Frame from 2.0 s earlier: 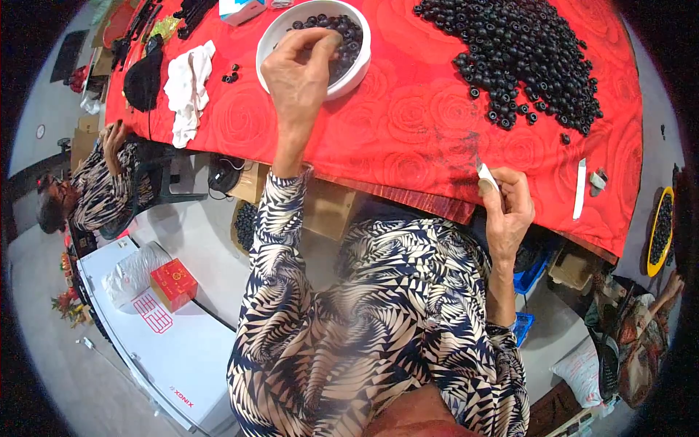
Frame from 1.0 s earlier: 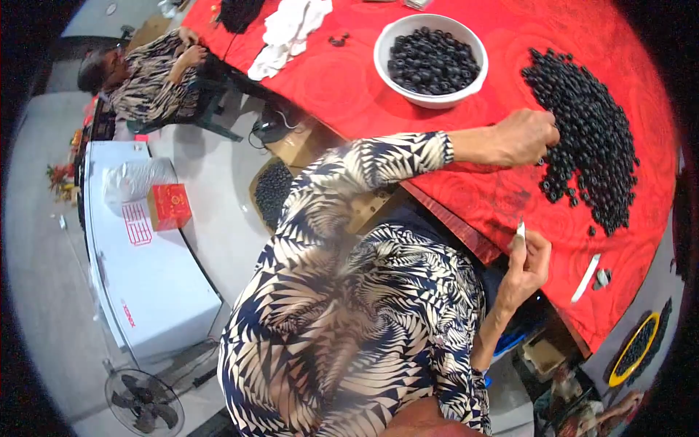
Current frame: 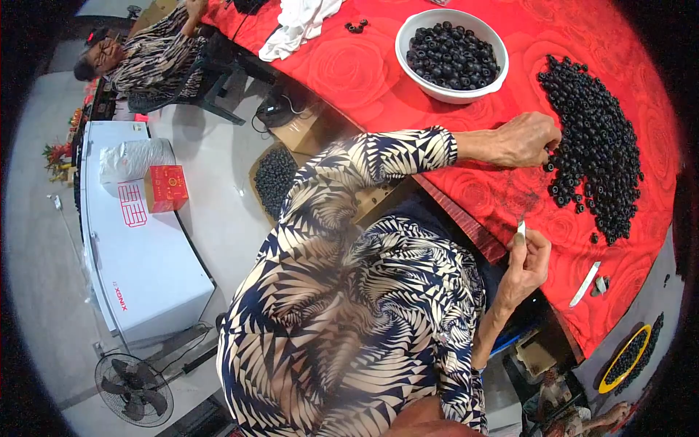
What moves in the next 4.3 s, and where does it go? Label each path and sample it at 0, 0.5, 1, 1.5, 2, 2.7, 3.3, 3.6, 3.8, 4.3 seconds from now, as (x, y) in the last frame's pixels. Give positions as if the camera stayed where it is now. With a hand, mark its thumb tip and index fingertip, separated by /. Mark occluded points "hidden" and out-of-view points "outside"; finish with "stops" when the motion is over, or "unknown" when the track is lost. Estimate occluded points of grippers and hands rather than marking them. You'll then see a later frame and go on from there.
black bead: hidden (521, 156) (502, 164) (507, 172) (504, 184) (505, 192) stops
left hand: (545, 160)/(547, 150) (521, 164)/(520, 151) (500, 167)/(504, 160) (501, 175)/(506, 163) (497, 184)/(506, 173) stops
right hand: (520, 237)/(524, 234) (515, 236)/(520, 233) (514, 239)/(520, 236) (509, 234)/(519, 230) (512, 227)/(524, 225) (507, 221)/(519, 218) unknown

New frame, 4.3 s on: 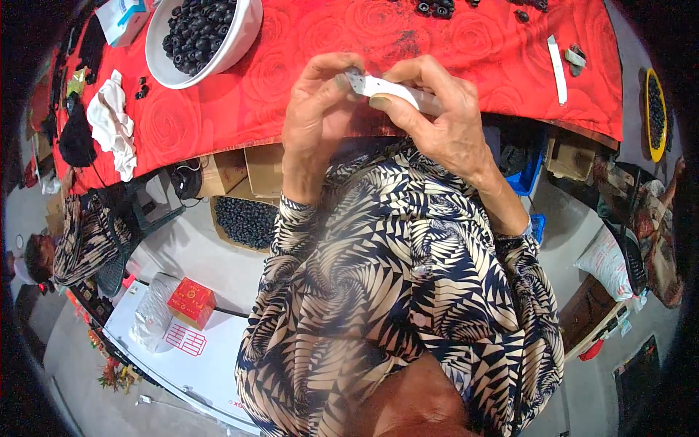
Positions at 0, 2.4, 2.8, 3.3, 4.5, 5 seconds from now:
white utility knife: (392, 92) (435, 73) (425, 80) (395, 83) (391, 88) (392, 89)
black bead: hidden (315, 60) (325, 58) (341, 64) (356, 69) (356, 72)
left hand: (340, 77)/(341, 56) (307, 66)/(312, 53) (319, 65)/(312, 46) (332, 74)/(329, 51) (345, 83)/(344, 65) (347, 87)/(343, 72)
right hand: (382, 101)/(394, 81) (433, 82)/(440, 70) (418, 87)/(428, 74) (385, 94)/(398, 72) (379, 100)/(394, 76) (381, 100)/(395, 79)

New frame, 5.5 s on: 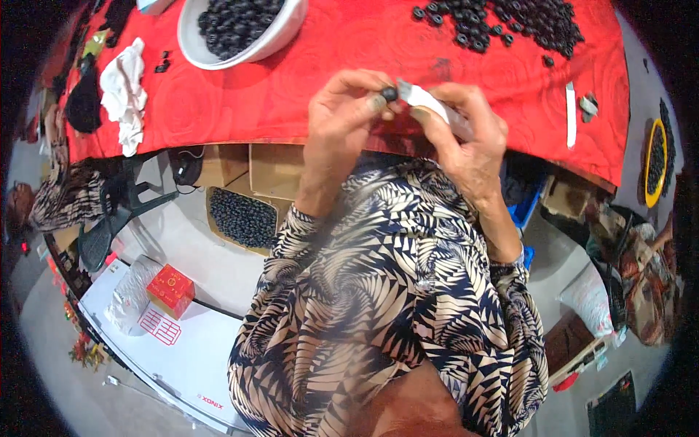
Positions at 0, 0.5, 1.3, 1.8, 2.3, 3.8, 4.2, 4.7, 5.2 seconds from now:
white utility knife: (429, 105) (455, 107) (464, 117) (458, 115) (446, 113) (425, 118) (425, 117) (425, 117) (463, 96)
black bead: hidden hidden outside (398, 68) (391, 84) (394, 92) stops
left hand: (374, 101)/(378, 84) (215, 32)/(201, 26) outside (394, 81)/(395, 58) (391, 94)/(387, 73) (382, 101)/(382, 79) (382, 100)/(385, 79) (384, 100)/(389, 80) (378, 96)/(382, 80)
right hand: (421, 111)/(435, 96) (450, 114)/(463, 105) (452, 122)/(466, 109) (446, 119)/(457, 109) (437, 121)/(450, 106) (414, 127)/(429, 109) stops

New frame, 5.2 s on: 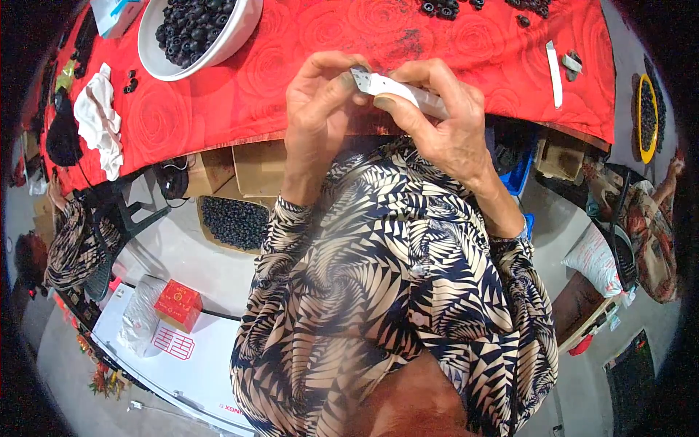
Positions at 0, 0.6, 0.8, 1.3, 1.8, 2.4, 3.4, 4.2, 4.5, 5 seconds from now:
white utility knife: (434, 63) (481, 31) (445, 45) (426, 66) (424, 70) (417, 77) (406, 95) (401, 92) (397, 92) (395, 92)
black bead: (358, 71) (354, 72) (359, 63) (359, 68) (323, 63) (352, 64) (357, 62) (363, 66) (363, 70) (362, 73)
left hand: (343, 77)/(346, 59) (333, 73)/(346, 43) (343, 69)/(352, 42) (344, 70)/(358, 55) (304, 67)/(311, 49) (334, 70)/(342, 51) (334, 71)/(346, 50) (340, 69)/(352, 55) stops

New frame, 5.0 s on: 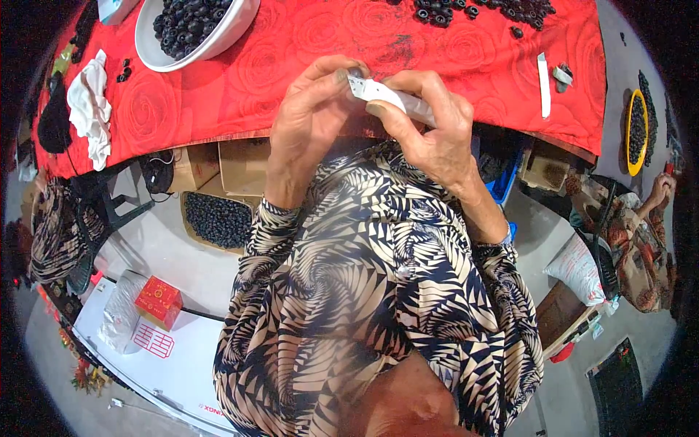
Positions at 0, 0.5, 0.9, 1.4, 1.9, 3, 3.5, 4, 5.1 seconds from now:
white utility knife: (387, 95) (387, 98) (409, 66) (415, 70) (413, 71) (403, 87) (398, 93) (388, 94) (383, 90)
black bead: (355, 74) (353, 78) (358, 102) (353, 73) (355, 77) (340, 69) (346, 73) (339, 67) (349, 69)
left hand: (332, 73)/(349, 61) (332, 77)/(347, 66) (332, 86)/(346, 79) (334, 75)/(353, 60) (339, 76)/(357, 62) (326, 76)/(333, 55) (322, 74)/(335, 60) (318, 69)/(326, 55) (330, 76)/(335, 60)
right hand: (378, 107)/(393, 87) (380, 111)/(393, 90) (406, 80)/(422, 67) (413, 78)/(420, 68) (412, 81)/(419, 71) (393, 99)/(407, 83) (387, 103)/(401, 86) (378, 105)/(392, 85) (373, 102)/(388, 81)

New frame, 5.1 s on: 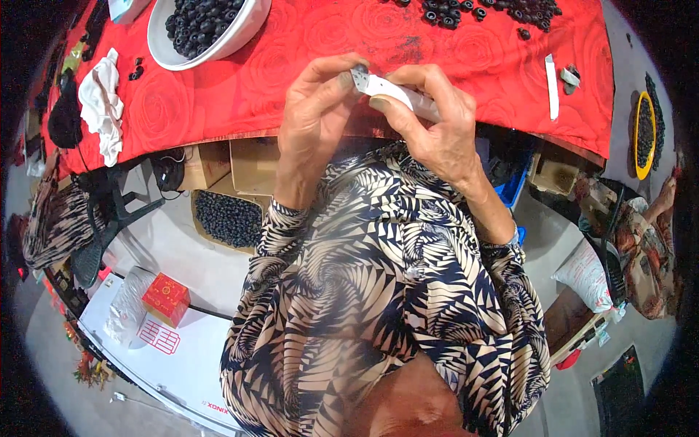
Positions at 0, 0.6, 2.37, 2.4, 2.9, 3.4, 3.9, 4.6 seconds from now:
white utility knife: (392, 92) (387, 96) (438, 95) (439, 95) (445, 100) (438, 99) (423, 101) (406, 94)
black bead: hidden hidden hidden hidden outside (367, 27) (338, 66) (349, 81)
left hand: (339, 78)/(345, 61) (334, 82)/(342, 65) outside outside outside (356, 30)/(362, 16) (322, 67)/(337, 50) (341, 77)/(352, 65)
right hand: (383, 103)/(397, 83) (378, 105)/(392, 87) (428, 101)/(440, 88) (429, 102)/(440, 89) (433, 105)/(443, 91) (426, 107)/(437, 93) (413, 110)/(426, 96) (395, 103)/(412, 84)

